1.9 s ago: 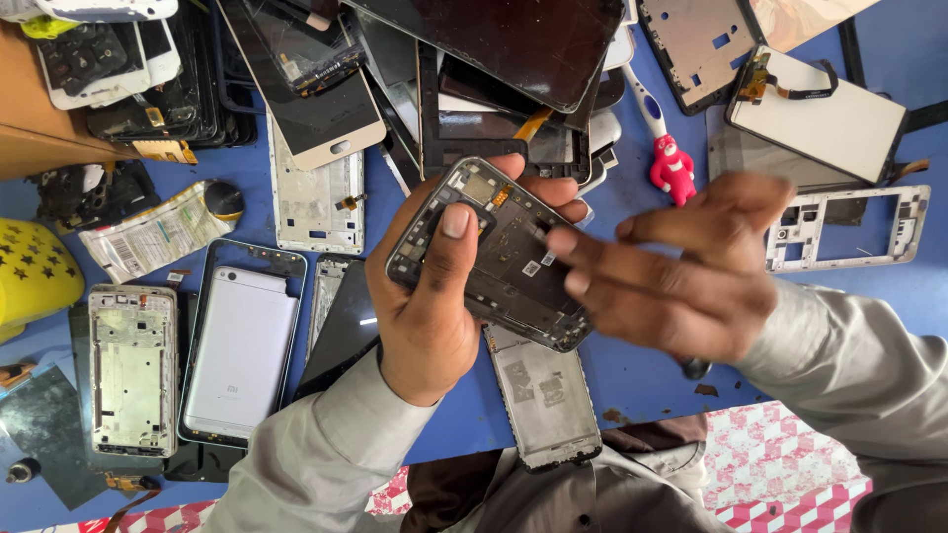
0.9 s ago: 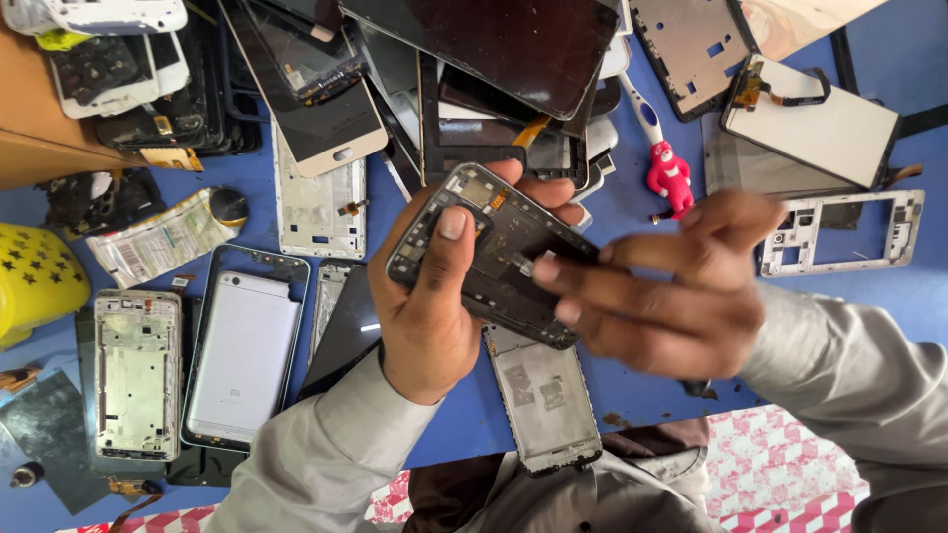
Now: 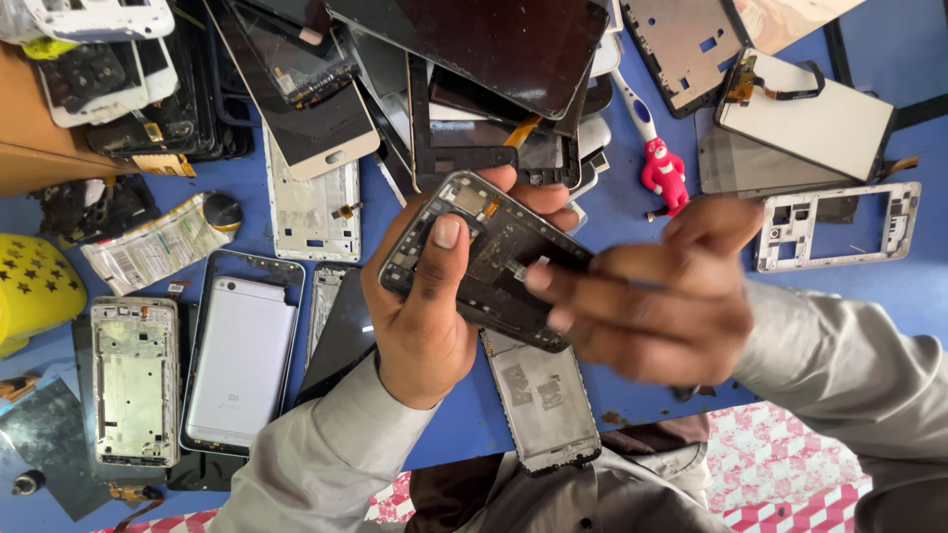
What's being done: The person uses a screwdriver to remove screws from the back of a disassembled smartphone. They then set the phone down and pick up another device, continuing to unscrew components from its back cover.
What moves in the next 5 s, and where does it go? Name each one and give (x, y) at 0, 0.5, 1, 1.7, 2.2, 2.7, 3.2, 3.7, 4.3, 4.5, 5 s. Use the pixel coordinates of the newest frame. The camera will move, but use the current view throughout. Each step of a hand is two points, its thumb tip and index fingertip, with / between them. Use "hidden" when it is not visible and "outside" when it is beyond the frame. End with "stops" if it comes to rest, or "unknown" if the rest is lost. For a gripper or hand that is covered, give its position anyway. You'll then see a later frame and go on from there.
dark disassembled smartphone frame: (489, 262) (497, 268) (504, 267) (510, 264) (512, 262) (510, 262) (503, 260) (501, 257) (506, 262) stops
thin metal screwdriver: (517, 268) (521, 258) (516, 267) (528, 254) (532, 248) (531, 241) (536, 234) (524, 242) (515, 265) (527, 245) (519, 259)
left hand: (440, 223)/(500, 187) (453, 229)/(505, 180) (459, 230)/(515, 181) (468, 230)/(523, 185) (473, 236)/(519, 183) (469, 234)/(511, 182) stops
right hand: (559, 306)/(569, 308) (563, 291)/(575, 301) (562, 298)/(569, 308) (572, 300)/(585, 307) (580, 300)/(590, 307) (574, 302)/(577, 305) (569, 293)/(586, 304) (564, 303)/(575, 303) (572, 302)/(585, 309) (557, 296)/(573, 303) (570, 297)/(581, 306)

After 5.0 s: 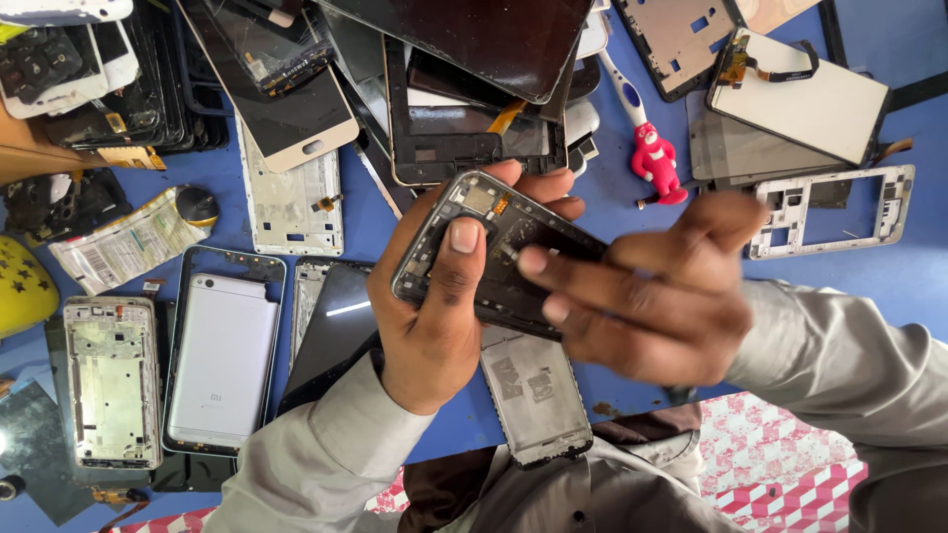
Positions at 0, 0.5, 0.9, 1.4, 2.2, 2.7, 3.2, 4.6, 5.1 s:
dark disassembled smartphone frame: (499, 256) (496, 259) (494, 256) (492, 259) (487, 258) stops
thin metal screwdriver: (511, 253) (505, 259) (526, 227) (521, 232) (506, 255) (500, 266) (497, 260) (514, 247) (504, 261)
left hand: (458, 224)/(505, 178) (456, 228)/(507, 182) (451, 225)/(503, 178) (446, 222)/(499, 181) (444, 223)/(498, 180) (442, 225)/(499, 183) (435, 226)/(497, 183) (448, 220)/(509, 186) (446, 222)/(506, 184)
right hand: (563, 291)/(574, 300) (545, 304)/(566, 306) (553, 286)/(564, 292) (561, 288)/(571, 296) (553, 300)/(566, 309) (554, 304)/(559, 306) (543, 303)/(552, 303) (563, 319)/(577, 295) (555, 307)/(568, 301)

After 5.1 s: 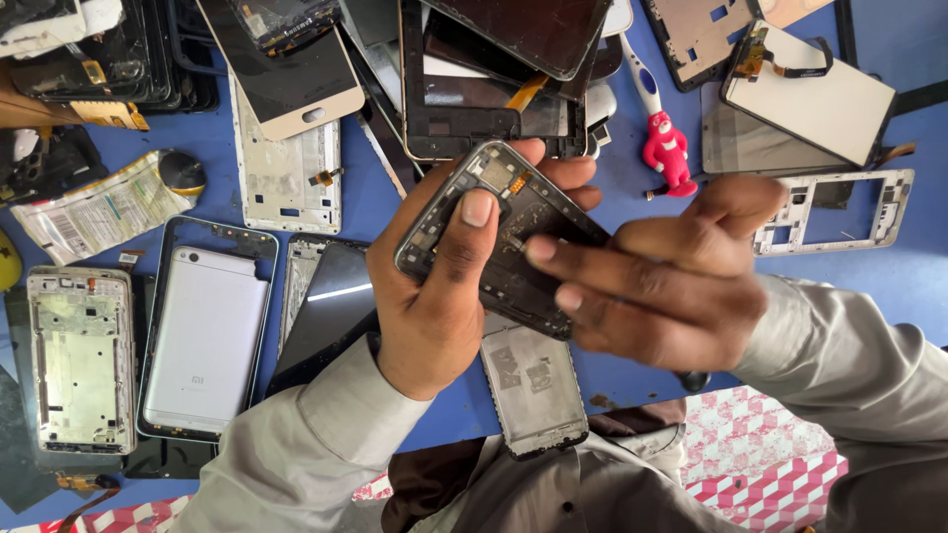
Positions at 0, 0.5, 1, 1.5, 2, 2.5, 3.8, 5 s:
dark disassembled smartphone frame: (502, 240) (501, 239) (502, 241) (504, 241) (508, 237) (505, 233) (513, 228) (528, 223)
thin metal screwdriver: (518, 244) (515, 250) (515, 253) (518, 253) (516, 250) (527, 225) (524, 227) (552, 220)
left hand: (470, 198)/(529, 161) (468, 196)/(524, 159) (463, 198)/(515, 157) (471, 201)/(523, 159) (472, 198)/(527, 161) (473, 203)/(524, 161) (482, 208)/(525, 155) (501, 199)/(532, 162)
right hand: (569, 295)/(587, 288) (574, 308)/(598, 295) (571, 281)/(587, 297) (580, 294)/(593, 293) (574, 295)/(593, 299) (572, 282)/(593, 282) (543, 276)/(564, 289) (576, 290)/(587, 264)

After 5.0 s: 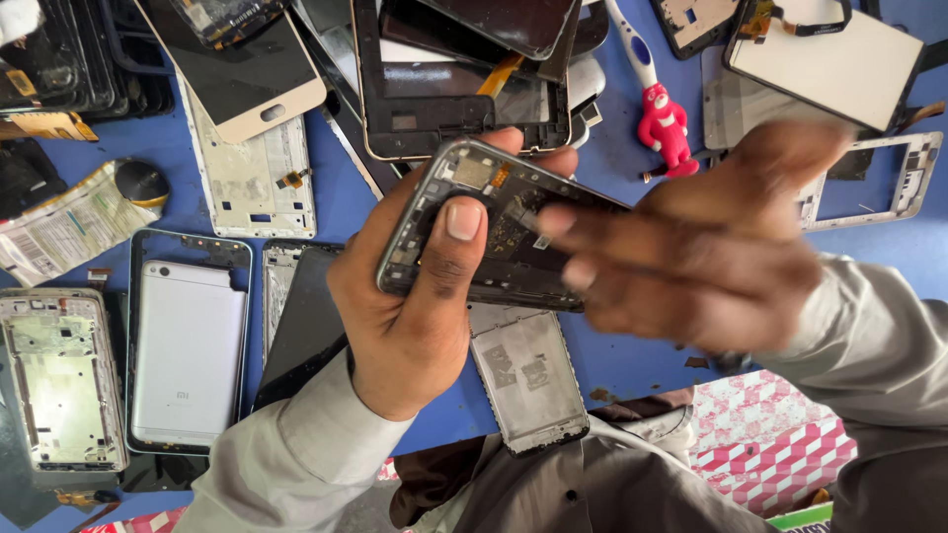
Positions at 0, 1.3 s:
thin metal screwdriver: (529, 219) (511, 237)
right hand: (557, 292)/(567, 267) (576, 303)/(586, 291)

